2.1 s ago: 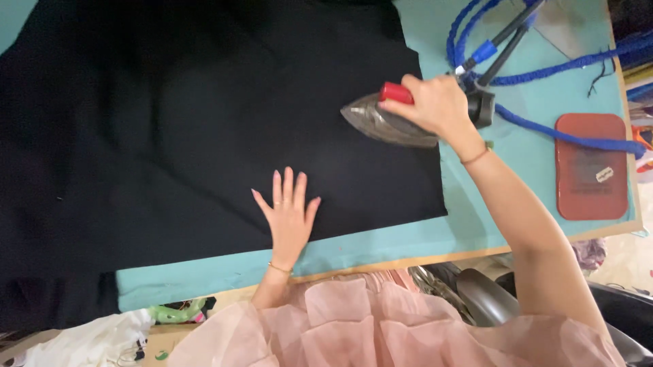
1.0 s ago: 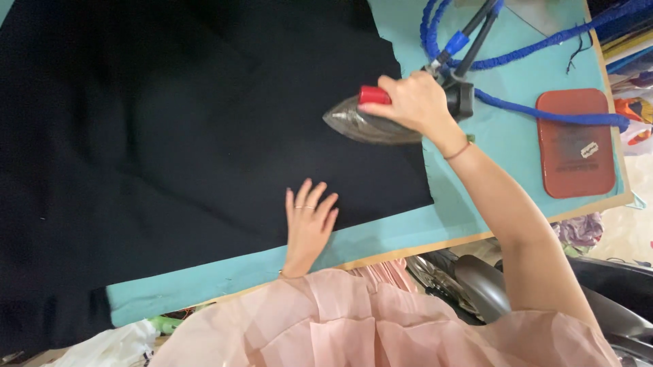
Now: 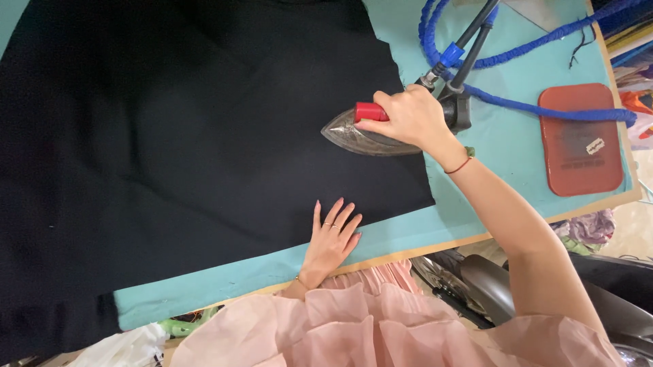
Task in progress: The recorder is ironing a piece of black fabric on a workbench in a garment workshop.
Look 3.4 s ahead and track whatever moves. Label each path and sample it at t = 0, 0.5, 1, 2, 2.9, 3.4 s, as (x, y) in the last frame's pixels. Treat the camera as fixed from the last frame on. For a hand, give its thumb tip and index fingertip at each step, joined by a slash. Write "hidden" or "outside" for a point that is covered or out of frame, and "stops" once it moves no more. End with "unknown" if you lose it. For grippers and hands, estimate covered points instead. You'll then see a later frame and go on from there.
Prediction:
steam iron with red handle and blue hoses: (393, 126) (397, 145) (392, 131) (451, 174) (580, 169) (552, 137)
large piece of black fabric: (204, 145) (204, 145) (204, 145) (204, 145) (204, 145) (199, 165)
left hand: (359, 234)/(359, 217) (357, 231)/(357, 217) (356, 230)/(357, 214) (355, 227)/(354, 213) (357, 216)/(357, 209) (408, 220)/(406, 217)
right hand: (359, 126)/(389, 110) (364, 161)/(390, 135) (356, 137)/(387, 119) (439, 179)/(446, 162) (569, 166)/(620, 128) (307, 232)/(298, 230)

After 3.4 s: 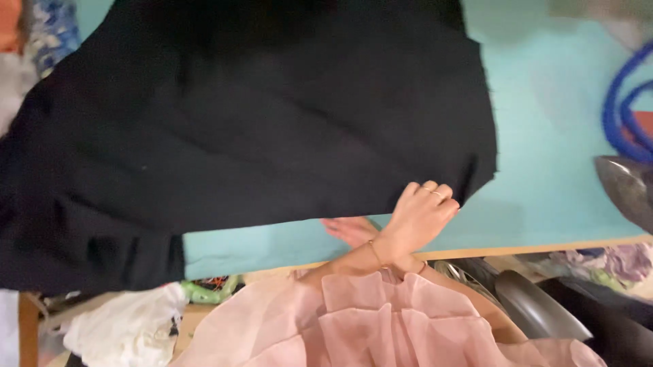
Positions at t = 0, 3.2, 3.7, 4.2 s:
large piece of black fabric: (260, 127) (293, 53) (294, 35) (295, 11)
right hand: (339, 219)/(329, 218) outside unknown

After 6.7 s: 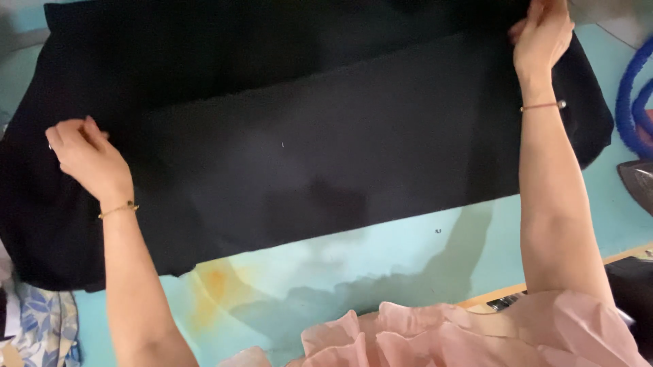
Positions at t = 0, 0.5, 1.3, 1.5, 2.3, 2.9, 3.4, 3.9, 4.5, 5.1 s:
steam iron with red handle and blue hoses: (639, 186) (639, 186) (639, 186) (639, 186) (639, 186) (639, 186) (639, 186) (651, 157) (623, 173) (399, 180)
large piece of black fabric: (296, 117) (288, 110) (291, 110) (286, 109) (286, 134) (266, 153) stops
left hand: (90, 127)/(89, 130) (202, 213)/(190, 206) (152, 211)/(169, 190) (65, 204)/(86, 183) (139, 266)/(152, 275) (209, 260)/(193, 257) (236, 210)/(216, 193) (421, 230)/(410, 201) (417, 242)/(416, 231) (368, 249)/(368, 236)
right hand: outside/(537, 2) (491, 127)/(514, 106) (526, 128)/(508, 128) (555, 104)/(538, 104) (547, 150)/(539, 157) (478, 164)/(494, 148) (484, 141)/(502, 123) (652, 158)/outside (638, 161)/(651, 149) (398, 187)/(401, 153)

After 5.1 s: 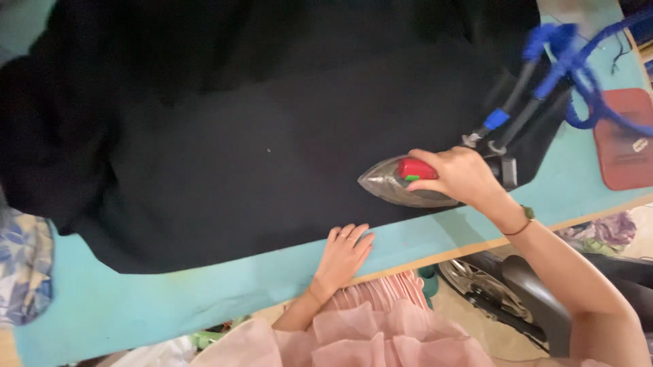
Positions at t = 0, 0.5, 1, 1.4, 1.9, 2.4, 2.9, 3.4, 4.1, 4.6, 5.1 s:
steam iron with red handle and blue hoses: (434, 178) (409, 144) (401, 156) (408, 160) (403, 144) (397, 149) (399, 154) (369, 200) (300, 192) (304, 191) (283, 193)
left hand: (370, 247)/(372, 234) (311, 194)/(291, 169) (301, 190)/(280, 167) (272, 190)/(248, 170) (270, 191)/(246, 170) (271, 192)/(247, 171) (270, 192)/(246, 171) (224, 201)/(195, 183) (218, 204)/(189, 185) stops
right hand: (411, 187)/(418, 152) (390, 144)/(420, 135) (384, 149)/(413, 139) (381, 154)/(412, 147) (382, 130)/(413, 122) (382, 129)/(413, 121) (381, 130)/(411, 122) (361, 186)/(385, 169) (317, 155)/(350, 148) (315, 151)/(348, 146) (311, 152)/(342, 145)

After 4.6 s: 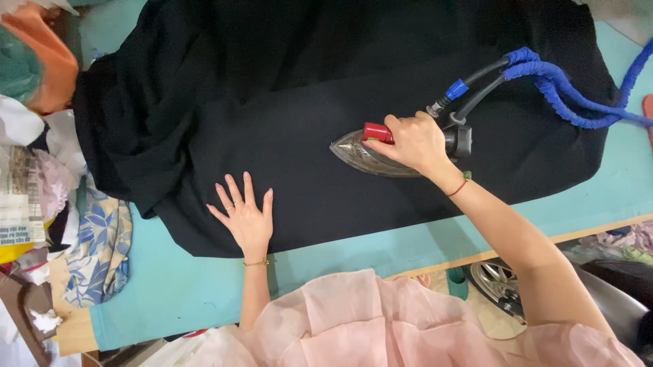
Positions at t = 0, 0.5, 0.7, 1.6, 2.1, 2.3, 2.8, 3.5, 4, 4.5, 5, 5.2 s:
steam iron with red handle and blue hoses: (399, 148) (395, 147) (394, 151) (373, 178) (370, 156) (373, 171) (380, 154) (383, 186) (385, 145) (393, 195) (416, 142) (419, 164)
right hand: (366, 142)/(397, 137) (361, 144)/(391, 136) (364, 144)/(392, 135) (339, 174)/(368, 163) (336, 155)/(367, 144) (341, 174)/(369, 161) (346, 154)/(378, 143) (352, 191)/(381, 179) (352, 144)/(383, 132) (363, 196)/(392, 186) (383, 138)/(416, 132) (384, 161)/(418, 153)

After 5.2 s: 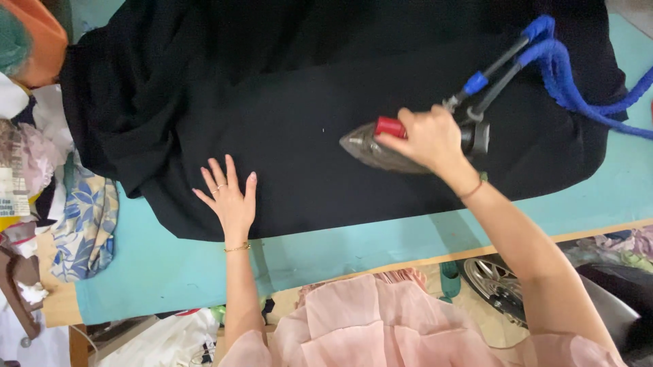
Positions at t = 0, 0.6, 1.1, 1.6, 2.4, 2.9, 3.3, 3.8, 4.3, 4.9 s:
steam iron with red handle and blue hoses: (411, 143) (453, 141) (450, 166) (395, 142) (387, 144) (381, 137) (385, 139) (396, 172) (465, 135) (466, 150)
left hand: (255, 175)/(229, 157) (339, 186)/(318, 166) (317, 194)/(292, 182) (266, 215)/(240, 205) (223, 226)/(199, 216) (219, 227)/(194, 218) (293, 196)/(276, 173) (297, 183)/(281, 159) (304, 184)/(287, 161) (297, 188)/(273, 172)
right hand: (376, 139)/(410, 132) (418, 143)/(451, 134) (413, 170)/(445, 158) (355, 138)/(385, 129) (356, 138)/(387, 130) (351, 131)/(381, 124) (355, 134)/(386, 125) (367, 167)/(398, 162) (431, 133)/(467, 126) (431, 152)/(463, 140)

